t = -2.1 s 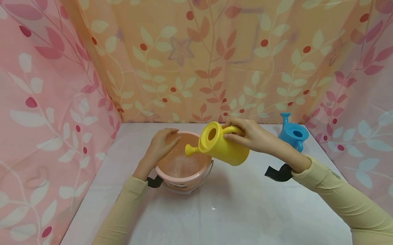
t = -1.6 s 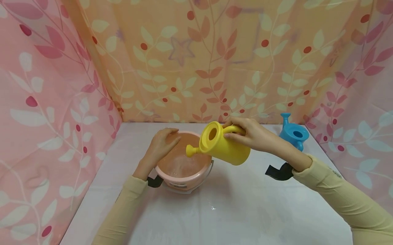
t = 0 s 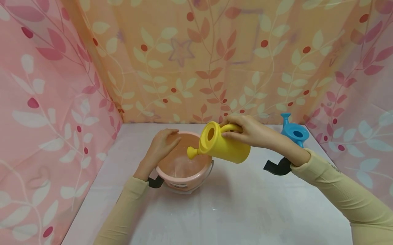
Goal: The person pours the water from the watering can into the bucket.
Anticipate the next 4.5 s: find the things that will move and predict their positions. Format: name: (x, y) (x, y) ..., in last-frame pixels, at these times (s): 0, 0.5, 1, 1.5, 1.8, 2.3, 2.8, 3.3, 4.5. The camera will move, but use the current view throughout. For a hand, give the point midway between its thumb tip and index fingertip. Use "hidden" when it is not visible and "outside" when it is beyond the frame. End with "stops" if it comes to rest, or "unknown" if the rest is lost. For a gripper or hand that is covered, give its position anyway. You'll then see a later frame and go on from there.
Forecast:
yellow watering can: (225, 142) (224, 142) (224, 142) (223, 142) (223, 142) (221, 142) (218, 141) (217, 141) (222, 133)
right hand: (222, 134) (221, 133) (220, 133) (218, 134) (217, 134) (211, 135) (206, 136) (205, 138) (209, 129)

